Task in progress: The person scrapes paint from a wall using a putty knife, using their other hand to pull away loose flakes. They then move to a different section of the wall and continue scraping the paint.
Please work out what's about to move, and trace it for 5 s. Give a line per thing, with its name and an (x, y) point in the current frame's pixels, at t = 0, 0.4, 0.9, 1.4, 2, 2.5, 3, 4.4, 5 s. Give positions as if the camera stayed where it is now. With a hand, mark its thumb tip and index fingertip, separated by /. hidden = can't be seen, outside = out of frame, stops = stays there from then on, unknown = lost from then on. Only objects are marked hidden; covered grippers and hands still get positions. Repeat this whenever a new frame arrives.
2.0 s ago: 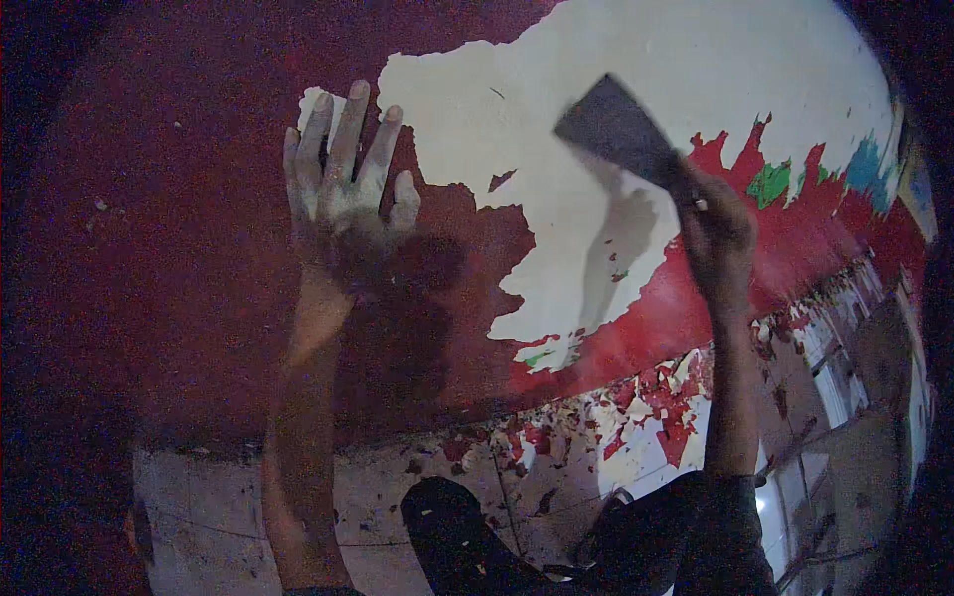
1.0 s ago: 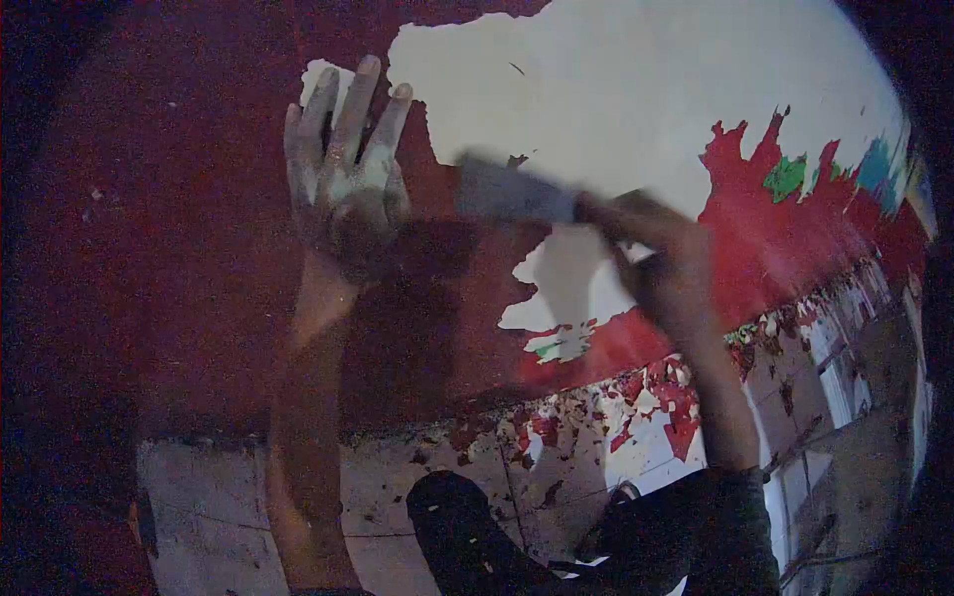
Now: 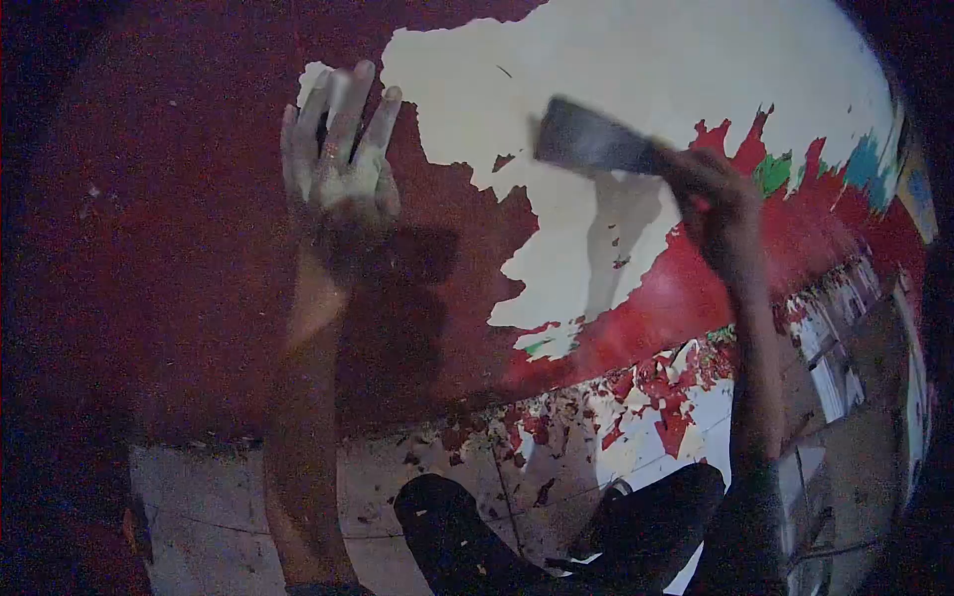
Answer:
metal putty knife: (614, 148) (554, 220) (554, 221) (594, 183) (661, 274) (621, 232) (547, 189) (542, 174) (544, 171)
left hand: (364, 146)/(394, 91) (372, 142)/(394, 89) (376, 134)/(394, 85) (384, 143)/(388, 86) (522, 327)/(545, 304) (508, 263)/(526, 236) (466, 183)/(473, 138) (468, 175)/(479, 129) (474, 173)/(489, 129)
right hand: (674, 184)/(656, 151) (629, 226)/(596, 202) (626, 238)/(595, 211) (635, 232)/(623, 209) (683, 317)/(682, 287) (632, 288)/(630, 254) (547, 258)/(579, 204) (532, 232)/(581, 173) (536, 236)/(581, 178)

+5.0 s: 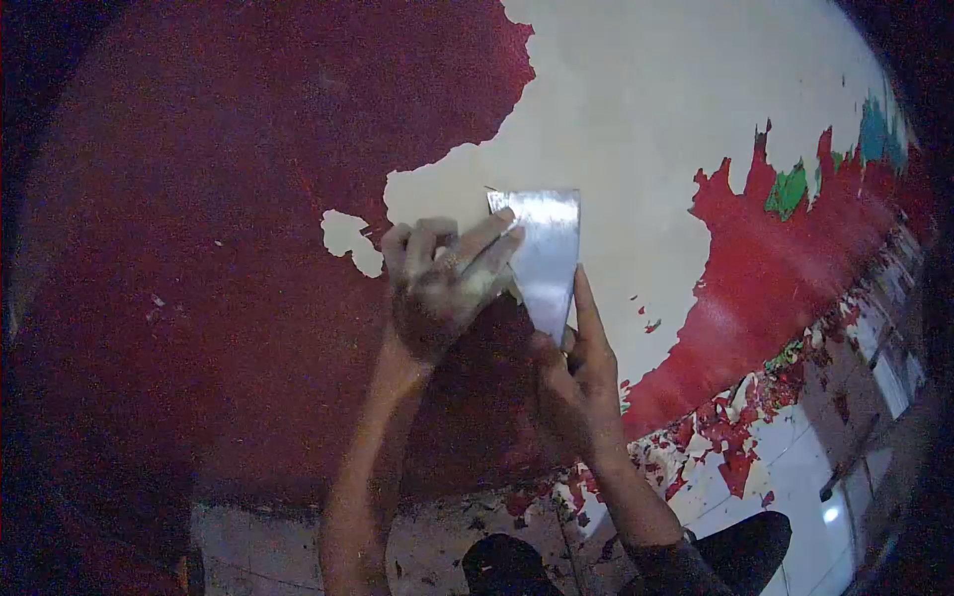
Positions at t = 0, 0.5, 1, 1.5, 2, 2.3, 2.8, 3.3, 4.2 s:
metal putty knife: (546, 274) (542, 270) (539, 265) (547, 275) (549, 281) (545, 273) (542, 269) (539, 263) (626, 375)
left hand: (486, 284)/(490, 244) (489, 281)/(496, 244) (497, 270)/(500, 221) (501, 268)/(502, 217) (479, 280)/(450, 220) (475, 282)/(438, 223) (457, 306)/(423, 263) (465, 286)/(436, 240) (496, 240)/(491, 201)
right hand: (544, 337)/(582, 272) (540, 328)/(579, 262) (534, 330)/(573, 266) (546, 340)/(582, 271) (545, 340)/(579, 274) (542, 337)/(575, 272) (541, 338)/(576, 271) (539, 329)/(575, 259) (630, 432)/(660, 374)

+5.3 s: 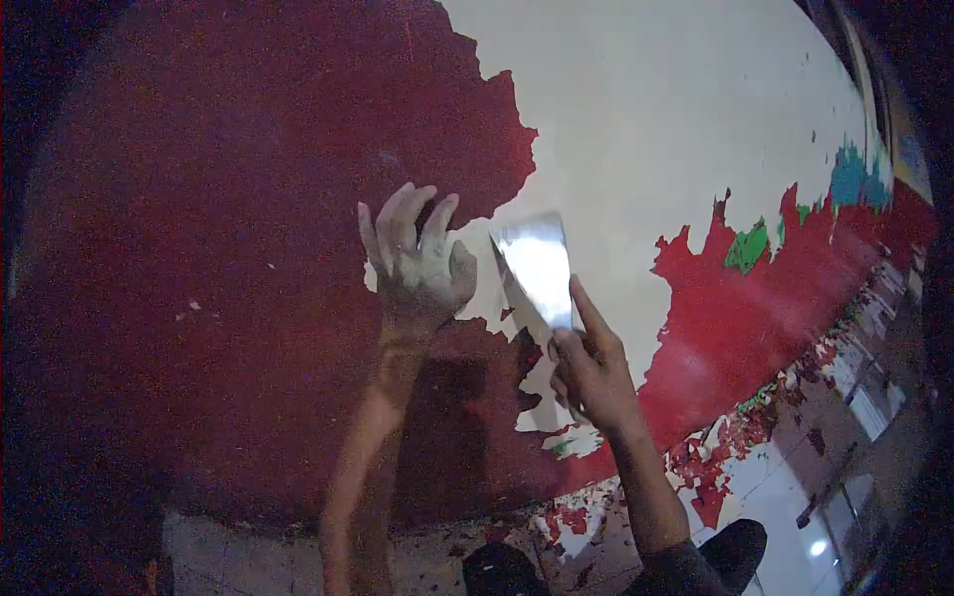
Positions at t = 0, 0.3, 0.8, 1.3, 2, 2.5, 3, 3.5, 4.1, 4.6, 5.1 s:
metal putty knife: (543, 280) (535, 271) (532, 275) (533, 283) (545, 249) (560, 249) (568, 236) (557, 195) (579, 235) (574, 224) (551, 170)
left hand: (454, 243)/(450, 200) (445, 245)/(449, 204) (452, 252)/(455, 215) (439, 251)/(445, 209) (445, 252)/(455, 212) stops
right hand: (562, 332)/(574, 284) (552, 328)/(567, 277) (554, 337)/(567, 289) (551, 337)/(560, 285) (564, 309)/(578, 259) (586, 310)/(597, 258) (592, 294)/(603, 243) (578, 268)/(596, 211) (590, 289)/(605, 241) (600, 283)/(607, 228) (572, 233)/(584, 182)

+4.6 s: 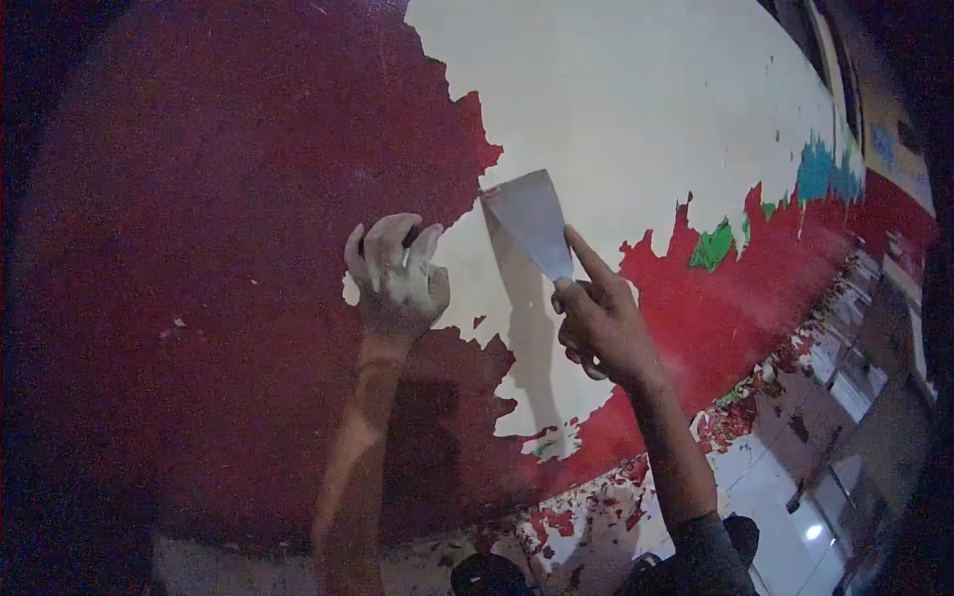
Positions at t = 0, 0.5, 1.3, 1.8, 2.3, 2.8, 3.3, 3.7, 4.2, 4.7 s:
metal putty knife: (538, 234) (515, 185) (516, 273) (519, 279) (522, 250) (517, 216) (529, 246) (523, 245) (528, 243) (531, 237)
left hand: (425, 262)/(435, 229) (425, 260)/(432, 226) (454, 267)/(448, 236) (492, 294)/(504, 265) (497, 276)/(510, 240) (483, 249)/(493, 220) (488, 311)/(499, 277) (491, 267)/(502, 229) (492, 244)/(500, 214) (501, 248)/(511, 222)
right hand: (565, 288)/(570, 237) (537, 243)/(547, 194) (529, 329)/(546, 279) (537, 350)/(543, 308) (547, 320)/(548, 278) (546, 288)/(547, 246) (551, 321)/(553, 278) (541, 316)/(547, 272) (544, 316)/(552, 271) (549, 305)/(555, 262)

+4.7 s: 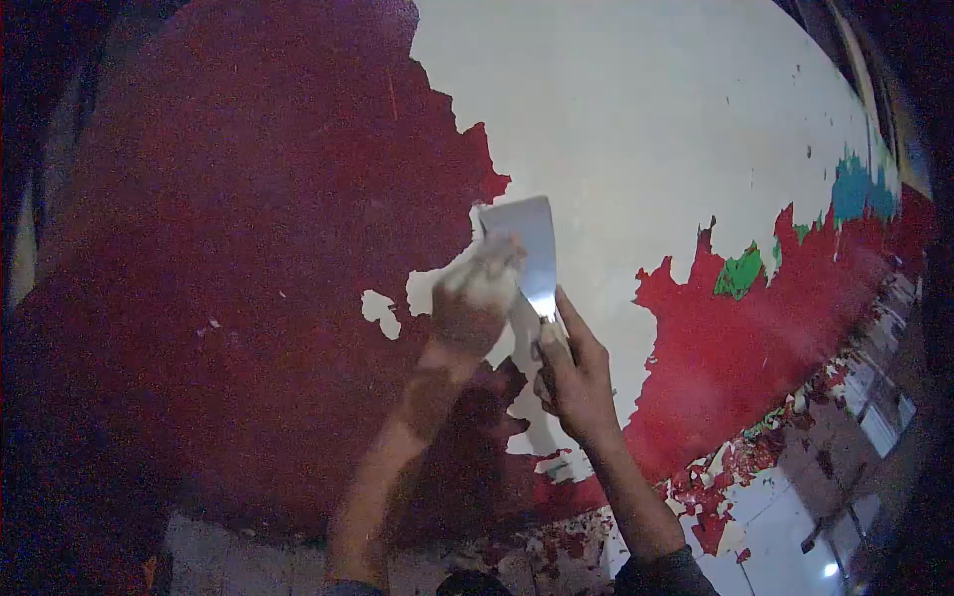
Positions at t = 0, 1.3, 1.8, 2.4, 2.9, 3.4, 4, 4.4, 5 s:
metal putty knife: (534, 265) (545, 241) (539, 216) (539, 212) (543, 232) (536, 211) (542, 222) (549, 230) (537, 200)
left hand: (506, 275)/(516, 251) (516, 242)/(527, 217) (518, 218)/(523, 203) (513, 220)/(521, 192) (521, 250)/(530, 217) (506, 217)/(515, 186) (516, 242)/(524, 209) (516, 230)/(526, 206) (511, 217)/(515, 182)
right hand: (545, 334)/(558, 290) (562, 310)/(569, 268) (556, 286)/(566, 244) (557, 287)/(567, 236) (568, 305)/(569, 258) (557, 285)/(565, 237) (561, 296)/(571, 248) (572, 302)/(577, 254) (562, 268)/(567, 225)

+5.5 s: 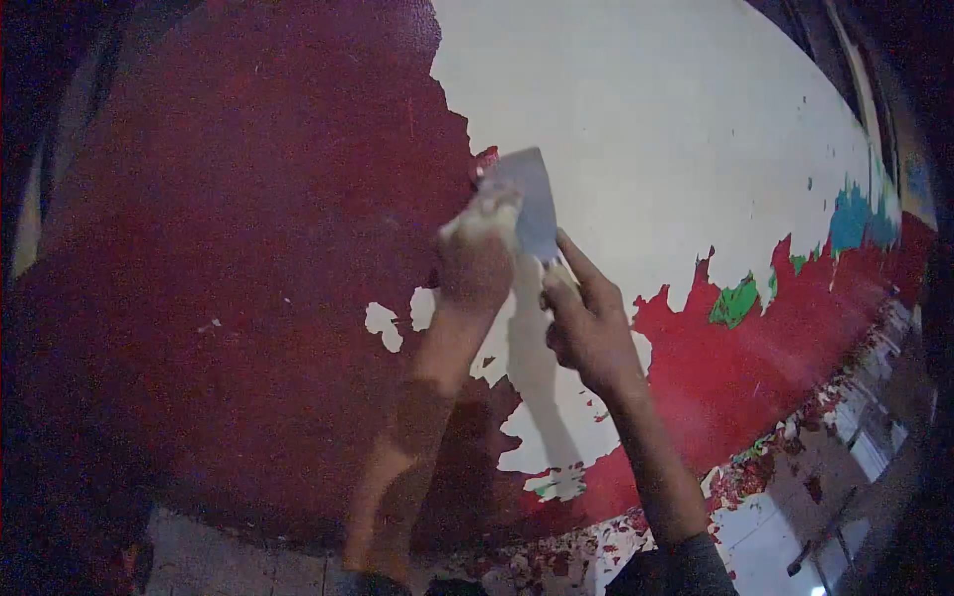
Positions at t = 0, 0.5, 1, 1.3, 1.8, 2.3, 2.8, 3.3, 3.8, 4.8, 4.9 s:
metal putty knife: (534, 213) (537, 235) (534, 266) (536, 266) (524, 239) (520, 236) (538, 312) (532, 323) (526, 323) (514, 342) (505, 326)
left hand: (508, 225)/(517, 194) (506, 238)/(515, 213) (507, 280)/(520, 252) (511, 276)/(520, 250) (497, 244)/(508, 220) (496, 239)/(506, 212) (512, 319)/(524, 300) (506, 330)/(513, 307) (502, 335)/(512, 303) (502, 360)/(504, 331) (494, 347)/(497, 316)
right hand: (553, 285)/(559, 238) (555, 301)/(564, 262) (553, 341)/(565, 295) (556, 337)/(565, 292) (545, 313)/(554, 264) (540, 309)/(550, 261) (559, 378)/(570, 332) (547, 390)/(560, 342) (536, 389)/(551, 349) (523, 406)/(539, 367) (517, 396)/(532, 359)

